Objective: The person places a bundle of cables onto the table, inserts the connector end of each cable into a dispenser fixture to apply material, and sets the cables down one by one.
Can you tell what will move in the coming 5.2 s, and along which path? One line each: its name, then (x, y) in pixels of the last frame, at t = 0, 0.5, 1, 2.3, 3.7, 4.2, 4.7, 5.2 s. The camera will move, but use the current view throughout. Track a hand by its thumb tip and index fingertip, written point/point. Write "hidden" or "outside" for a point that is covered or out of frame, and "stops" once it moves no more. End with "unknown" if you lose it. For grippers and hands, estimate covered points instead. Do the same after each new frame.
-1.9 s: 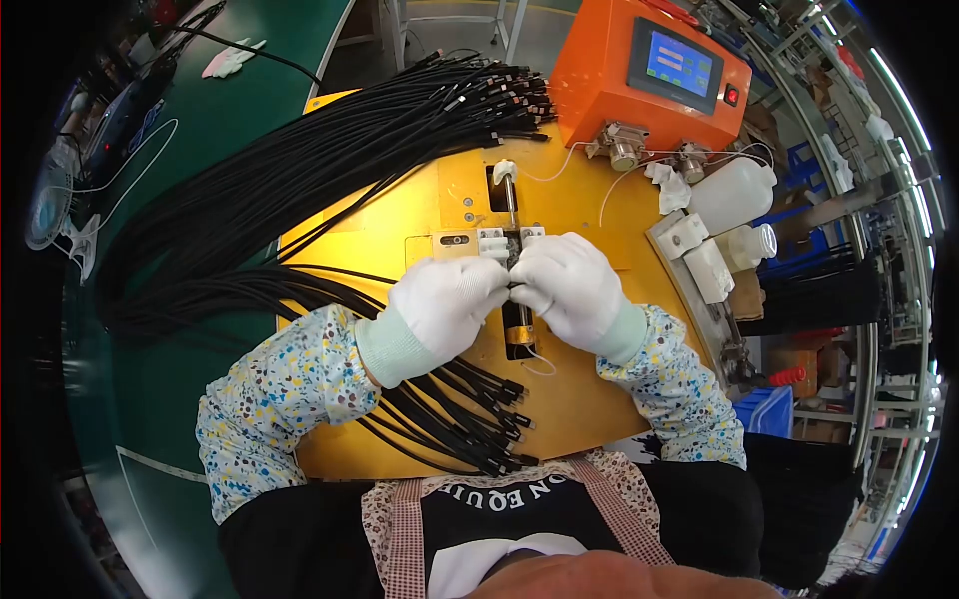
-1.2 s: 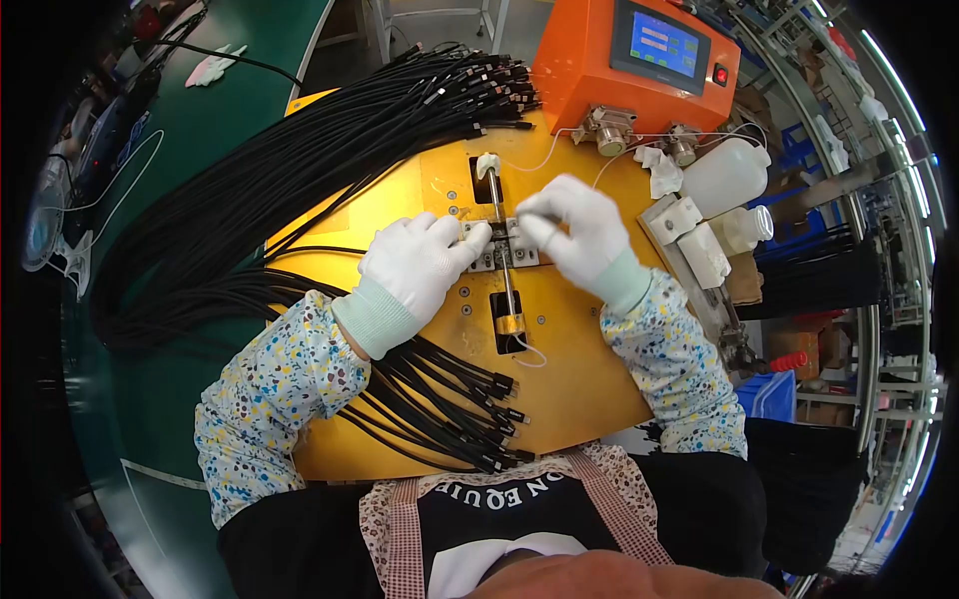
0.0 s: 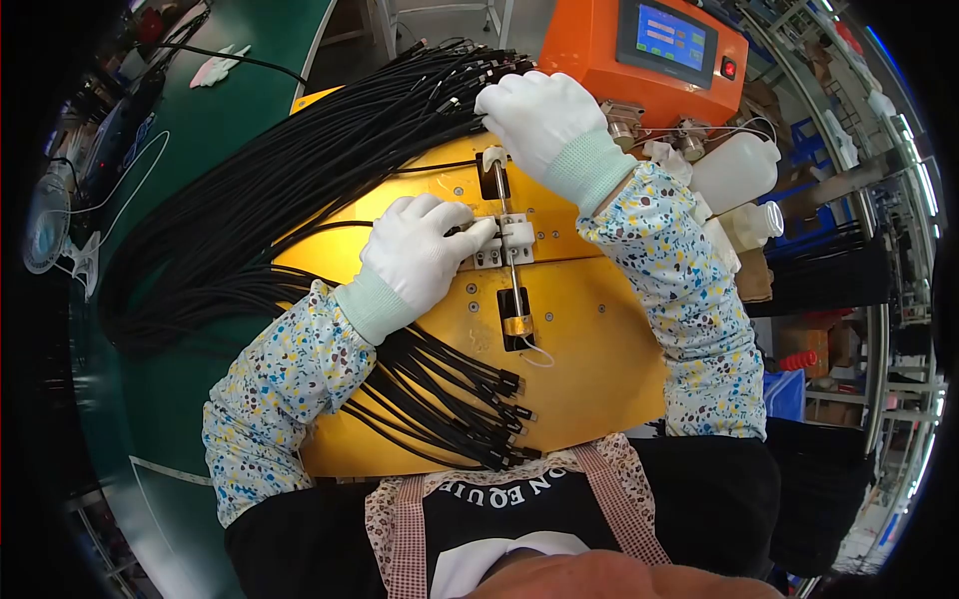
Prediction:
black cable: (333, 225) (347, 224) (362, 223) (360, 226) (357, 227) (352, 235) hidden hidden
black cable: (417, 169) (386, 185) (397, 200) (397, 200) (401, 204) (399, 198) (333, 262) (335, 263)
left hand: (455, 246)/(491, 225) (472, 243)/(506, 194) (478, 259)/(487, 239) (486, 260)/(490, 243) (474, 237)/(464, 260) (486, 296)/(471, 290) (493, 283)/(503, 246) (500, 269)/(495, 285)
right hand: (498, 118)/(495, 111) (486, 109)/(486, 112) (510, 252)/(511, 239) (510, 259)/(517, 243) (543, 138)/(540, 139) (523, 132)/(520, 126) (523, 265)/(524, 248) (506, 283)/(509, 252)

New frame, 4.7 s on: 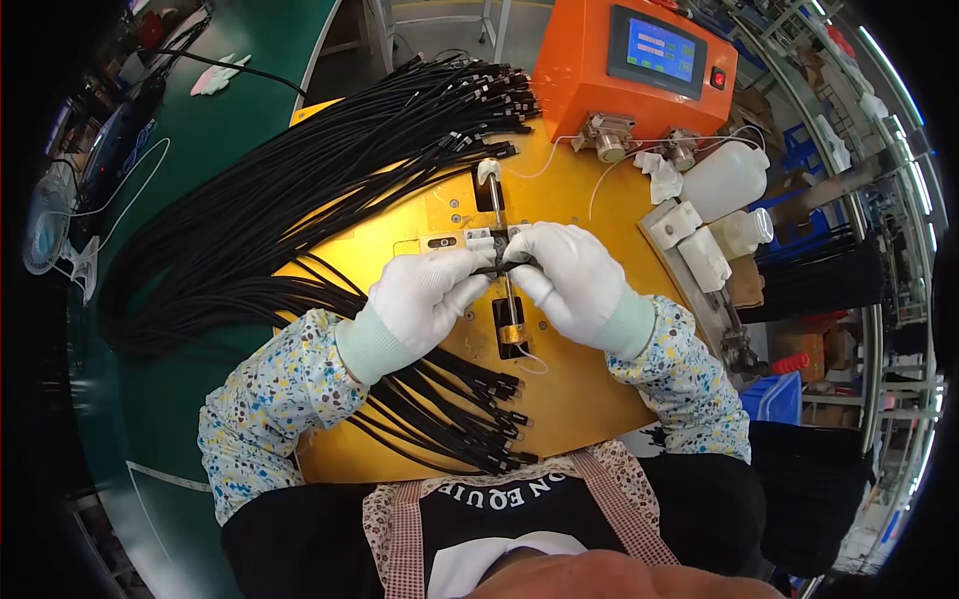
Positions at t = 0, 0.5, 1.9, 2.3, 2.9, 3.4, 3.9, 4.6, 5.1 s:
black cable: (333, 271) (334, 272) (460, 331) stops
black cable: hidden hidden (340, 223) (324, 263) (328, 270) (334, 261) (340, 259) (339, 240) (348, 237)
black cable: hidden hidden hidden hidden hidden hidden (378, 185) (406, 185) (411, 215)
left hand: (488, 292)/(497, 256) (494, 279)/(489, 294) (448, 227)/(449, 189) (468, 266)/(468, 254) (467, 262)/(474, 246) (455, 265)/(486, 238) (458, 266)/(486, 238) (452, 257)/(480, 236) (461, 306)/(494, 273)
right hand: (517, 275)/(517, 258) (500, 293)/(503, 262) (478, 210)/(477, 194) (498, 258)/(494, 243) (514, 250)/(513, 243) (520, 241)/(526, 235) (447, 160)/(450, 158) (550, 159)/(525, 131) (524, 249)/(517, 236)

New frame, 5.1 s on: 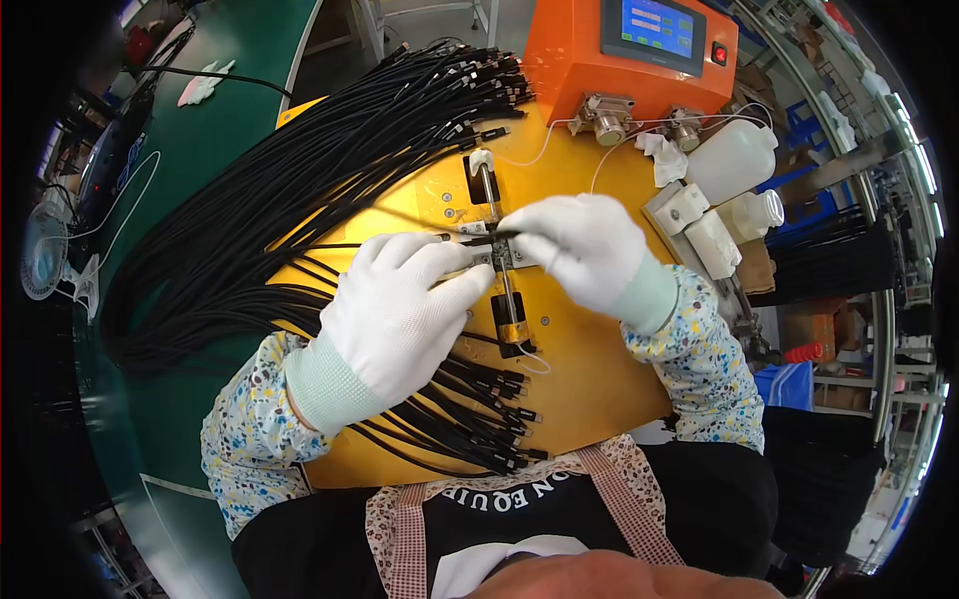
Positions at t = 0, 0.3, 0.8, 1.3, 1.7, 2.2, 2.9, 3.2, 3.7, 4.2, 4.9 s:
black cable: (330, 246) (320, 258) (320, 264) (320, 264) (320, 264) (320, 264) hidden hidden hidden hidden hidden
black cable: (397, 216) (407, 189) (363, 211) (362, 210) (360, 209) (371, 196) hidden hidden hidden hidden hidden
black cable: hidden hidden hidden (388, 165) (390, 151) (416, 185) (357, 225) (356, 224) (356, 222) (346, 223) hidden
black cable: hidden hidden hidden hidden hidden hidden hidden hidden (385, 152) (401, 183) (330, 266)
left hand: (453, 310)/(486, 274) (433, 261)/(441, 251) (439, 262)/(477, 228) (440, 264)/(481, 232) (442, 262)/(482, 233) (444, 255)/(479, 233) (446, 257)/(477, 226) (447, 268)/(475, 231) (449, 268)/(477, 232) (449, 256)/(475, 230) (471, 286)/(471, 272)
right hand: (518, 244)/(511, 231) (535, 201)/(530, 188) (504, 247)/(509, 231) (453, 160)/(454, 156) (434, 92)/(437, 85) (550, 160)/(523, 140) (511, 235)/(509, 227) (489, 178)/(487, 170) (453, 132)/(446, 120) (486, 173)/(470, 153) (499, 272)/(499, 255)

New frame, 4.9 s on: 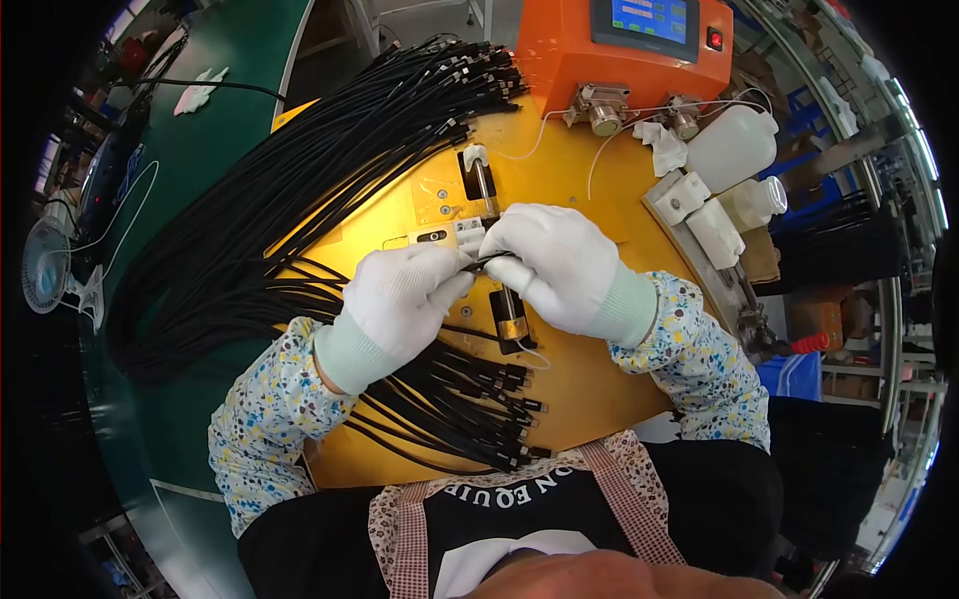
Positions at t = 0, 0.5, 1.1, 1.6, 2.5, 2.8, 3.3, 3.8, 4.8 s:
black cable: (324, 268) (323, 268) (330, 278) (437, 336) hidden hidden hidden hidden hidden
black cable: hidden hidden (402, 166) (425, 143) (311, 272) (314, 272) (315, 270) (334, 273) (323, 267)
left hand: (466, 283)/(465, 269) (469, 266)/(456, 289) (461, 391)/(458, 356) (406, 209)/(418, 154) (448, 261)/(451, 253) (458, 257)/(462, 256) (458, 253)/(463, 276) (462, 273)/(455, 286) (462, 269)/(458, 283)
right hand: (493, 269)/(493, 251) (474, 272)/(485, 247) (471, 129)/(465, 123) (470, 126)/(467, 118) (481, 259)/(476, 239) (474, 269)/(473, 236) (480, 262)/(486, 244) (483, 276)/(491, 262) (489, 270)/(491, 251)

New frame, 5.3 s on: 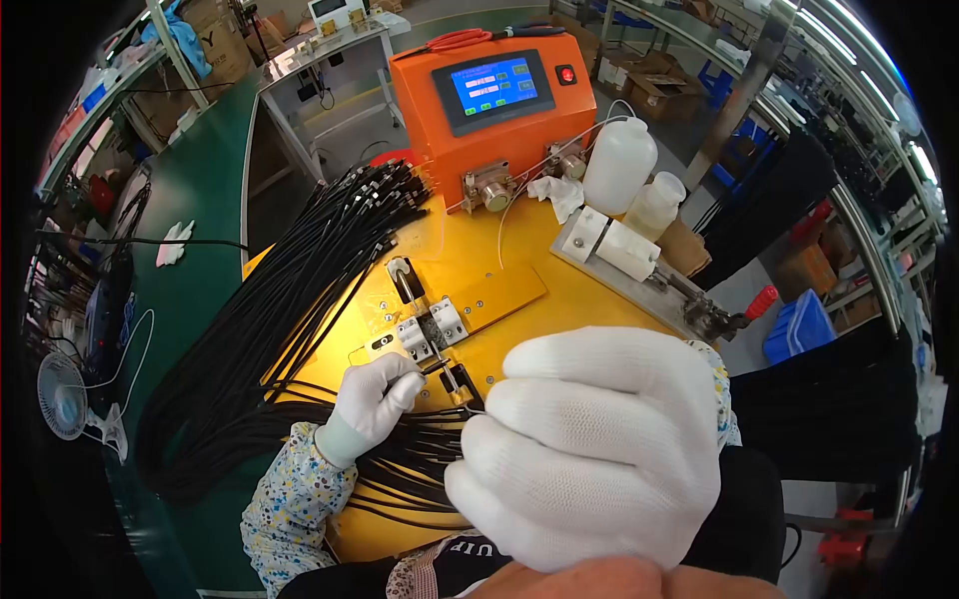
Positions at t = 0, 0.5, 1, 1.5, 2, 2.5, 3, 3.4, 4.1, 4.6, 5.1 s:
black cable: hidden hidden hidden hidden hidden hidden hidden hidden hidden (329, 303) (295, 391)
left hand: (417, 378)/(418, 383) (397, 364)/(407, 377) (409, 369)/(408, 378) (418, 386)/(414, 391) (411, 370)/(413, 358) (388, 357)/(407, 325) (385, 355)/(411, 328) (386, 353)/(411, 328) (383, 350)/(408, 327) (422, 458)/(433, 427) (391, 350)/(389, 336)
right hand: (491, 480)/(463, 463) (460, 444)/(453, 432) (425, 366)/(428, 354) (429, 384)/(427, 374) (425, 365)/(427, 352) (436, 319)/(432, 314) (441, 292)/(440, 291) (440, 302)/(440, 298) (438, 296)/(436, 289) (382, 249)/(377, 246) (416, 336)/(418, 320)

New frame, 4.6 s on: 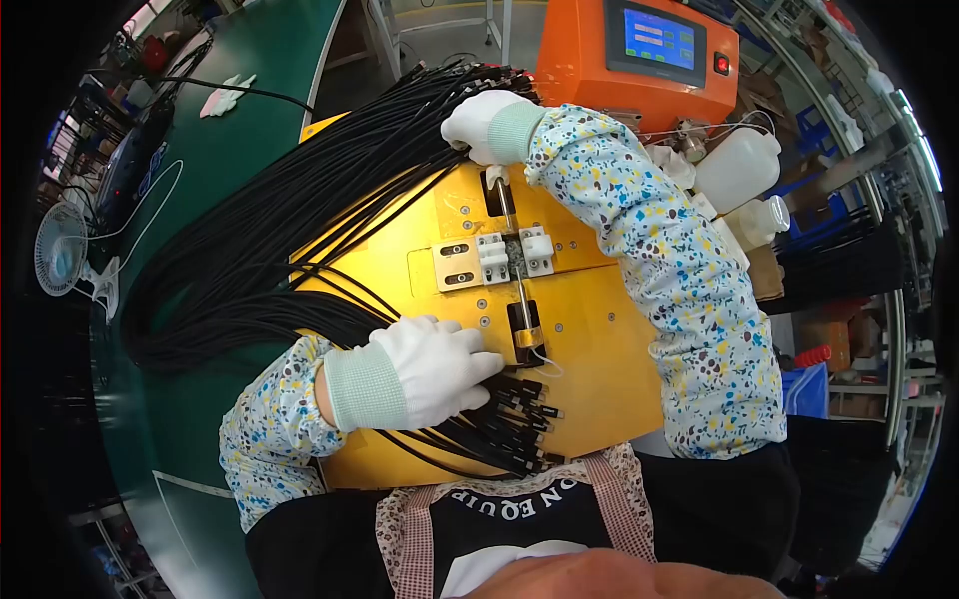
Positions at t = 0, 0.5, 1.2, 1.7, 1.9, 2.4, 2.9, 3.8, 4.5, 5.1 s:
black cable: (397, 190) (340, 281) (341, 282) (334, 287) hidden hidden hidden hidden hidden hidden
black cable: hidden hidden hidden (415, 179) (413, 182) (343, 285) (341, 284) (344, 281) (337, 276) hidden
black cable: hidden hidden hidden hidden hidden hidden hidden (405, 172) (408, 148) (336, 276)
left hand: (466, 395)/(485, 363) (472, 264)/(474, 248) (473, 273)/(480, 263) (467, 368)/(480, 350) (467, 332)/(488, 300) (493, 293)/(496, 271) (488, 271)/(498, 242) (457, 273)/(494, 245) (464, 262)/(495, 242) (494, 288)/(505, 257)
right hand: (478, 151)/(471, 147) (513, 258)/(519, 242) (501, 279)/(510, 262) (490, 142)/(486, 130) (489, 152)/(483, 144) (525, 274)/(531, 259) (534, 258)/(527, 242) (481, 159)/(479, 150) (471, 114)/(467, 108) (520, 278)/(522, 263)

